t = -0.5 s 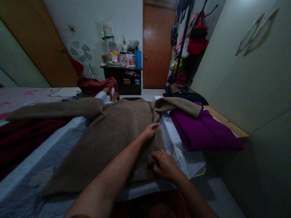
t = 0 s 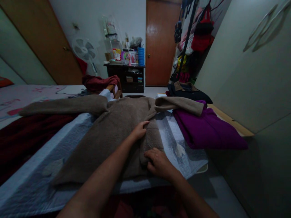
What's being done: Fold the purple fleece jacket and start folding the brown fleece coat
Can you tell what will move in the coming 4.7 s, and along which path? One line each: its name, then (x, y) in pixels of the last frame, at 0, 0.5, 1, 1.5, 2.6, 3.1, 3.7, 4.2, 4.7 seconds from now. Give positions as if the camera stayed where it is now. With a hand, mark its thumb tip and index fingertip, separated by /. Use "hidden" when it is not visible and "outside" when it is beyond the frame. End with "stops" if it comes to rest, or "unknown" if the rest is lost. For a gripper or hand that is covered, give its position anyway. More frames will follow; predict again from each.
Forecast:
left hand: (144, 131)/(150, 122) (144, 135)/(147, 127) (147, 130)/(151, 127) (151, 133)/(151, 127) (143, 108)/(138, 103) (138, 113)/(129, 109) (124, 111)/(121, 106) (109, 118)/(112, 111) (129, 109)/(126, 109)
right hand: (150, 164)/(144, 159) (152, 152)/(146, 148) (148, 158)/(146, 145) (168, 112)/(172, 111) unknown

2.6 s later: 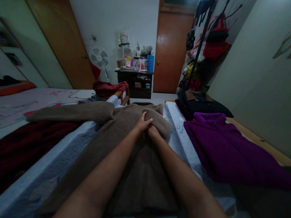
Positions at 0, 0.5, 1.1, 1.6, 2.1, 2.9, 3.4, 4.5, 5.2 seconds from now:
brown fleece coat: (130, 140) (130, 141) (129, 141) (129, 140) (129, 138) (131, 134) stops
left hand: (151, 119)/(146, 112) (146, 123)/(136, 118) (130, 121)/(128, 115) (114, 127)/(118, 120) (136, 118)/(133, 117) (142, 113)/(145, 111) (156, 114)/(158, 111) (159, 113)/(160, 110) (159, 113)/(160, 110)

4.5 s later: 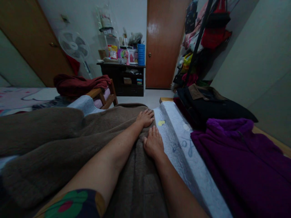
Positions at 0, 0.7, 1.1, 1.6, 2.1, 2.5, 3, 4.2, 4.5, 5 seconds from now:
brown fleece coat: (111, 156) (111, 155) (111, 157) (109, 159) (110, 158) (110, 156) (109, 157) (106, 168) (103, 174) (96, 190)
left hand: (154, 118)/(154, 113) (154, 118)/(154, 113) (151, 119)/(152, 119) (143, 140)/(144, 130) (144, 141)/(143, 130) (144, 140)/(143, 130) (144, 141)/(143, 130) (144, 141)/(143, 130) (144, 157)/(148, 146) (143, 191)/(148, 170)
right hand: (145, 138)/(151, 128) (145, 138)/(151, 129) (145, 139)/(152, 129) (148, 130)/(150, 123) (141, 118)/(145, 112) (142, 114)/(144, 112) (144, 112)/(147, 108) (143, 171)/(148, 153) (147, 178)/(147, 161) outside/(149, 191)

